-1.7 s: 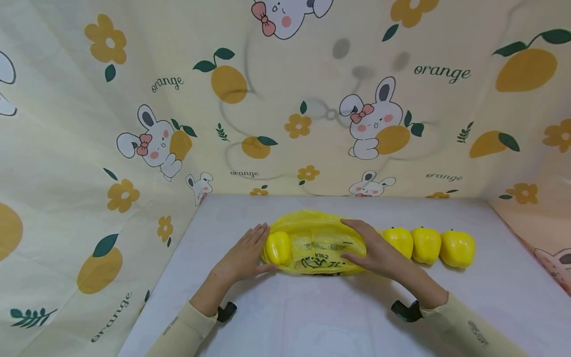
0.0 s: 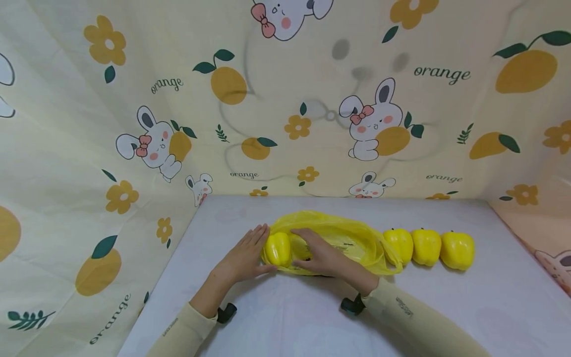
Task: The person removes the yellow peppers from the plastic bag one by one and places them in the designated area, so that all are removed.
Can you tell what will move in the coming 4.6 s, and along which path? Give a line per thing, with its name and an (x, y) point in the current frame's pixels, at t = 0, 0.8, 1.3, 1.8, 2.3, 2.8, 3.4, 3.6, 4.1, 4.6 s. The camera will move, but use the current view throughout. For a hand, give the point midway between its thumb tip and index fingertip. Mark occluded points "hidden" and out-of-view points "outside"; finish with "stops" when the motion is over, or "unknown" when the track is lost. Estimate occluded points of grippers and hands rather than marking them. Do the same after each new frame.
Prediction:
yellow bell pepper: (278, 249) (278, 249) (279, 249) (284, 248) (294, 246) (310, 243) (332, 237) (339, 235) (357, 233) (377, 231)
right hand: (296, 247) (289, 248) (289, 248) (294, 248) (304, 246) (320, 242) (343, 238) (350, 237) (367, 235) (388, 234)

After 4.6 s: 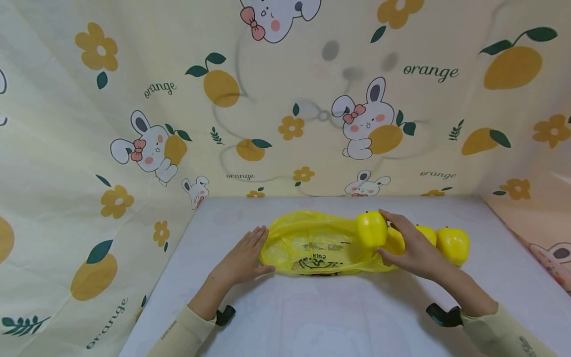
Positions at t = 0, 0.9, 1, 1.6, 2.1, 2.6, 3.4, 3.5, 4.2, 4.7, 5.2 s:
yellow bell pepper: (372, 229) (407, 228) (411, 227) (439, 222) (454, 224) (472, 225) (490, 234) (490, 234) (487, 244) stops
right hand: (383, 232) (419, 230) (424, 230) (450, 226) (465, 225) (483, 227) (502, 234) (504, 235) (503, 241) (500, 245) (503, 240)

